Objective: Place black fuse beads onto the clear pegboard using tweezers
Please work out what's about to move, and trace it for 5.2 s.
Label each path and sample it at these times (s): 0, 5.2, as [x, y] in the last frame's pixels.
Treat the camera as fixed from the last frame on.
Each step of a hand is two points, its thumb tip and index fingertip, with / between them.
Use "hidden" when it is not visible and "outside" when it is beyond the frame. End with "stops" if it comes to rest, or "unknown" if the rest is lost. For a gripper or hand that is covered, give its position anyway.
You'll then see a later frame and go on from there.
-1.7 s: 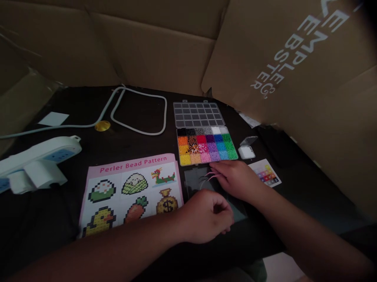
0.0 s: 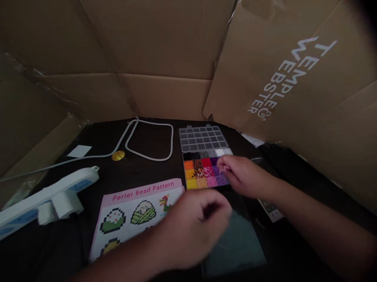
left hand: [227, 214]/[227, 226] outside

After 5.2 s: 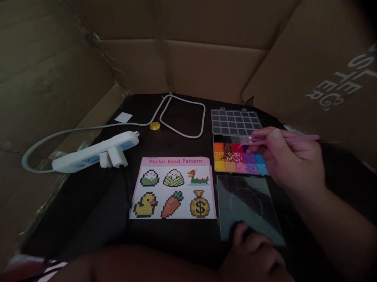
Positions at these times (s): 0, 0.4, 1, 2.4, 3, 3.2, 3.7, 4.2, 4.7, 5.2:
pink tweezers: hidden [278, 142] [270, 139] [247, 156] [245, 156] [245, 156] [244, 155] [242, 155] [270, 145] [341, 165]
left hand: outside outside outside outside outside outside outside outside outside [290, 280]/[285, 260]

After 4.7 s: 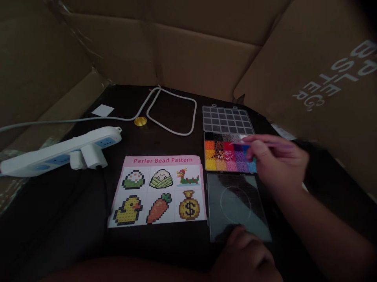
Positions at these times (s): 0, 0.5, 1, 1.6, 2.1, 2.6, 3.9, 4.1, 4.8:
pink tweezers: [263, 144] [325, 165] [299, 171] [299, 171] [300, 171] [288, 172] [283, 171] stops
left hand: outside/[275, 280] [278, 278]/[273, 259] [278, 270]/[275, 258] outside outside [275, 281]/[273, 272] stops
right hand: [253, 140]/[250, 140] [322, 160]/[317, 159] [284, 167]/[284, 165] [282, 165]/[284, 164] [283, 165]/[285, 164] [269, 167]/[271, 166] [266, 167]/[268, 167] stops

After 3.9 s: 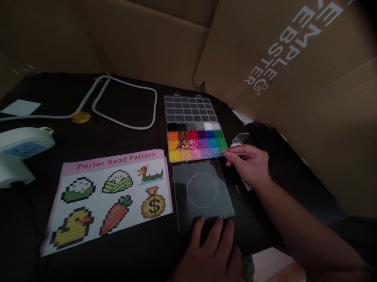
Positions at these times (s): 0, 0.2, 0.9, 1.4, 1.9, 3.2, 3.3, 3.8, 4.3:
pink tweezers: [237, 154] [238, 154] [236, 154] [236, 154] [236, 154] [240, 153] [241, 155] [227, 193] [225, 197]
left hand: [237, 255]/[234, 246] [236, 255]/[234, 246] [237, 254]/[235, 246] [237, 254]/[235, 245] [237, 254]/[234, 247] [238, 257]/[235, 246] [239, 262]/[236, 248] [242, 276]/[240, 251] [239, 271]/[239, 250]
right hand: [224, 153]/[226, 153] [224, 153]/[226, 152] [223, 153]/[225, 153] [224, 153]/[225, 153] [223, 152]/[226, 152] [226, 151]/[228, 151] [227, 151]/[230, 151] [218, 197]/[220, 199] [215, 204]/[216, 206]

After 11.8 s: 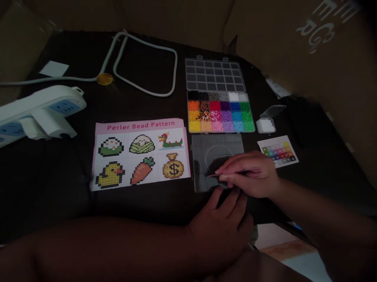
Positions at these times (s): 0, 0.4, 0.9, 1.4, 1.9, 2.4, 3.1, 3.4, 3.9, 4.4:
pink tweezers: [231, 172] [232, 174] [233, 179] [234, 177] [234, 177] [234, 179] [235, 178] [240, 172] [308, 110] [273, 122]
left hand: [249, 232]/[248, 215] [249, 232]/[247, 215] [248, 231]/[247, 216] [249, 232]/[247, 216] [249, 231]/[247, 216] [249, 232]/[248, 216] [248, 231]/[247, 216] [249, 232]/[249, 215] [246, 219]/[245, 210] [244, 217]/[245, 210]
right hand: [221, 178]/[222, 180] [221, 179]/[222, 181] [222, 181]/[221, 185] [224, 180]/[223, 184] [223, 179]/[222, 183] [223, 182]/[223, 186] [223, 181]/[223, 184] [229, 176]/[229, 178] [293, 105]/[296, 104] [255, 121]/[257, 120]

